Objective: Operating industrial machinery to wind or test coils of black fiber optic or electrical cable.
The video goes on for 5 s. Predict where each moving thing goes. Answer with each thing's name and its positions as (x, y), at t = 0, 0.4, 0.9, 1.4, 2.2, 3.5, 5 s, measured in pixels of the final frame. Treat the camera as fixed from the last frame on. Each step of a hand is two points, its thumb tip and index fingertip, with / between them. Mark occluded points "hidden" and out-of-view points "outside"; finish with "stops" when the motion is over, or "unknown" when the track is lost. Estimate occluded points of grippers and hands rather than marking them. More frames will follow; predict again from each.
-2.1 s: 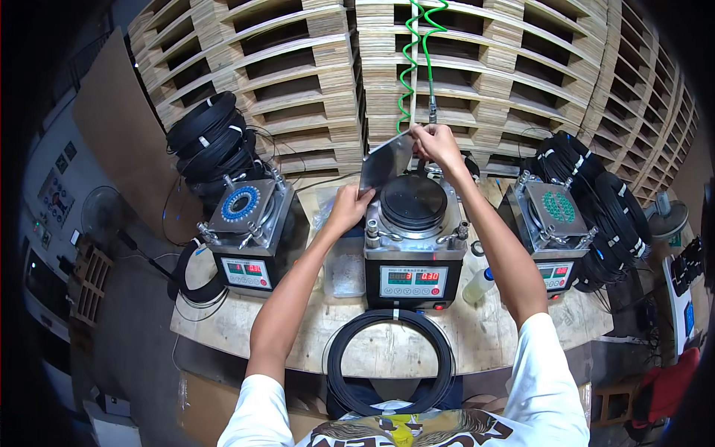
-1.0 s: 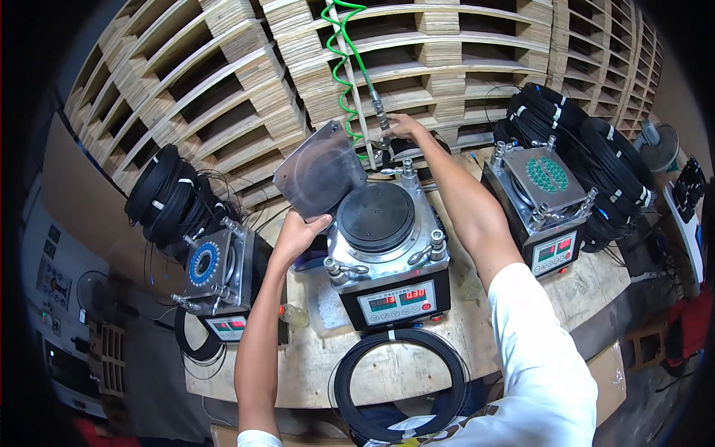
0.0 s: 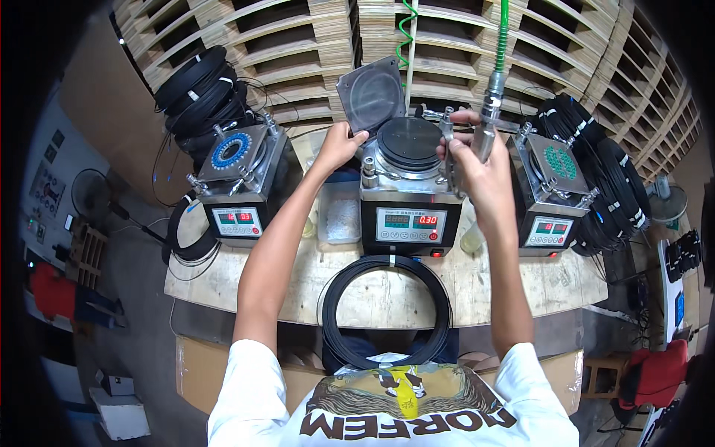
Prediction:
metal air gun on green hose: (480, 143) (465, 148) (462, 150) (396, 82) (497, 118) (513, 150) (460, 129)
round black polishing pad: (410, 139) (410, 139) (410, 139) (410, 139) (410, 139) (404, 109) (390, 103)
left hand: (368, 135)/(356, 140) (365, 135)/(352, 139) (363, 133)/(353, 133) (361, 130)/(346, 137) (357, 133)/(347, 133) (385, 131)/(397, 98) (377, 122)/(378, 107)
right hand: (456, 142)/(454, 121) (438, 150)/(438, 132) (435, 156)/(434, 143) (387, 91)/(384, 82) (467, 122)/(466, 113) (467, 150)/(464, 141) (440, 136)/(441, 133)

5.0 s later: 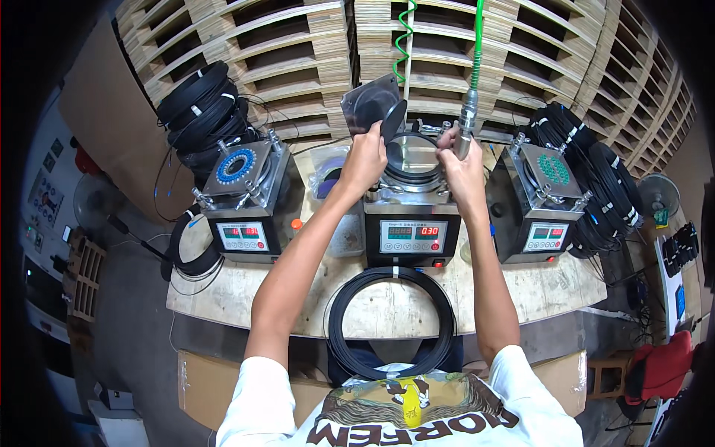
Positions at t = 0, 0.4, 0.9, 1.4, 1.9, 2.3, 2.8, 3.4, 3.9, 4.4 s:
square metal polishing plate with green sockets: (369, 104) (369, 104) (369, 104) (369, 104) (365, 114) (354, 112) (366, 109) (373, 113) stops
metal air gun on green hose: (463, 143) (522, 149) (531, 153) (477, 107) (430, 80) (433, 100) stops
round black polishing pad: (393, 120) (415, 147) (413, 154) stops
plastic bottle with blue cap: (477, 243) (477, 243) (477, 243) (477, 243) (477, 243) (477, 243) (482, 241) (455, 149) (405, 143) (439, 141)
left hand: (382, 138)/(382, 124) (389, 150)/(410, 140) (396, 171)/(414, 158) (385, 135)/(389, 132) (363, 143)/(358, 154) (350, 145)/(335, 159) (361, 139)/(348, 153) (370, 146)/(364, 148) (368, 147)/(359, 153) (368, 146)/(358, 155)
right hand: (442, 151)/(442, 147) (499, 150)/(497, 139) (502, 155)/(499, 143) (452, 107)/(444, 98) (408, 78)/(417, 83) (443, 107)/(447, 95) (467, 250)/(485, 231) (474, 167)/(457, 133) (429, 141)/(411, 131) (463, 143)/(438, 126)

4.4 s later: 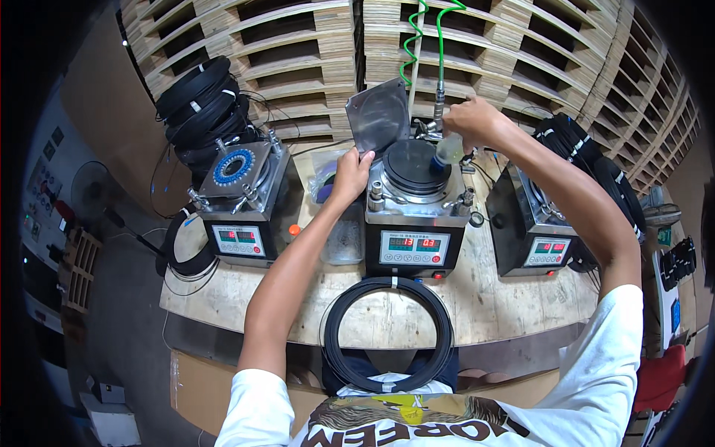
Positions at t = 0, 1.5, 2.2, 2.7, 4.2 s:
square metal polishing plate with green sockets: (379, 117) (377, 116) (381, 117) (397, 120) (419, 168)
plastic bottle with blue cap: (448, 152) (484, 249) stops
left hand: (373, 153)/(362, 161) (367, 150)/(350, 159) (374, 152)/(366, 156) (381, 148)/(374, 143) (382, 168)/(376, 156)
right hand: (472, 155)/(447, 136) (471, 251)/(491, 236) (401, 77)/(392, 77) (411, 86)/(415, 97) (451, 169)/(449, 158)

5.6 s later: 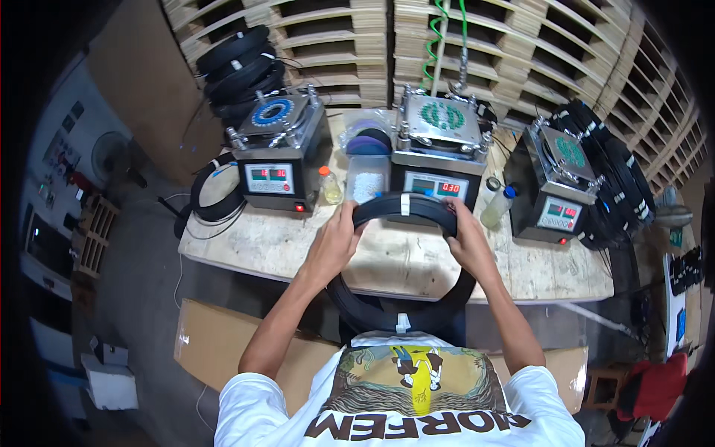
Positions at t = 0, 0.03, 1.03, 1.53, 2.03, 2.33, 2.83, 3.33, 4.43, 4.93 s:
black cable coil with blue connectors: (402, 264) (397, 257) (248, 133) (261, 149) (268, 155) (260, 153) (242, 143) (251, 144) (274, 156) (277, 159)
left hand: (363, 224)/(354, 208) (355, 218)/(346, 200) (246, 107)/(240, 95) (255, 115)/(257, 109) (261, 103)/(262, 100) (248, 78)/(253, 77) (255, 80)/(265, 74) (259, 79)/(271, 75) (275, 90)/(278, 89) (282, 102)/(285, 99)
right hand: (445, 234)/(446, 205) (444, 225)/(444, 196) (290, 103)/(305, 93) (310, 114)/(317, 113) (300, 97)/(307, 101) (291, 80)/(294, 79) (281, 73)/(281, 72) (279, 78)/(281, 77) (299, 101)/(299, 95) (297, 100)/(301, 95)

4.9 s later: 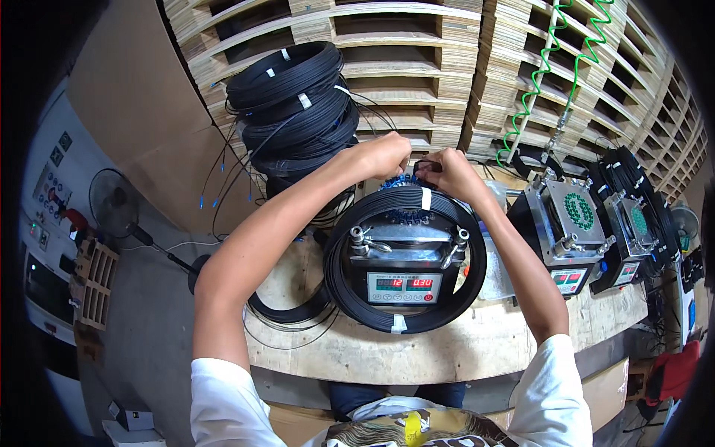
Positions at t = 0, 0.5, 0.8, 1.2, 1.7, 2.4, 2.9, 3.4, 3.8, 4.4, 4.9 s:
left hand: (396, 174)/(397, 170) (397, 172)/(396, 164) (396, 176)/(392, 170) (407, 150)/(406, 152) (413, 145)/(407, 162) (408, 146)/(406, 160) (408, 145)/(408, 161) (395, 129)/(399, 157) (363, 141)/(365, 141) (349, 144)/(360, 148) (353, 149)/(364, 149)
right hand: (419, 175)/(420, 166) (418, 175)/(420, 167) (417, 175)/(419, 167) (437, 149)/(434, 160) (434, 154)/(444, 158) (454, 141)/(445, 147) (453, 145)/(444, 139) (435, 172)/(458, 136) (440, 170)/(456, 135) (446, 172)/(460, 140) (443, 172)/(458, 141)

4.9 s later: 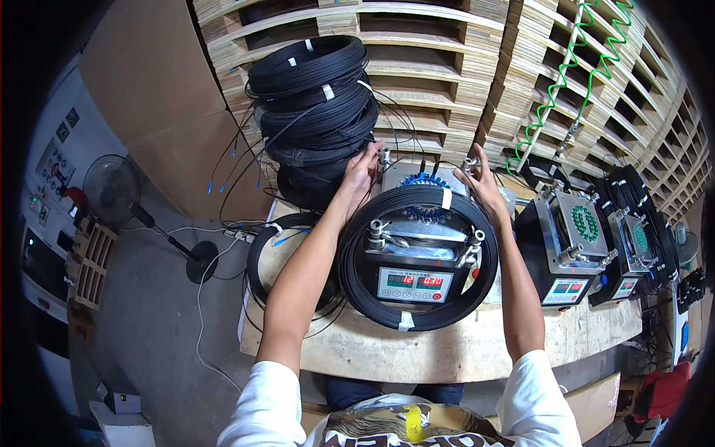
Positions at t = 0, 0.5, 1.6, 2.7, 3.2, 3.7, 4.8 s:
metal clamp lever: (385, 238) hidden (367, 240) (366, 240) (371, 236) (366, 236) (369, 231)
metal clamp lever: (468, 253) (468, 253) (470, 255) (471, 253) (479, 252) (477, 246) (481, 240)
left hand: (372, 143)/(382, 144) (400, 241)/(397, 222) (358, 244)/(355, 231) (363, 244)/(358, 237) (360, 237)/(354, 237) (356, 237)/(350, 238) (356, 231)/(353, 231)
right hand: (459, 174)/(476, 145) (504, 197)/(508, 176) (474, 267)/(472, 242) (461, 271)/(463, 245) (479, 259)/(484, 253) (494, 245)/(496, 246) (436, 291)/(448, 286)

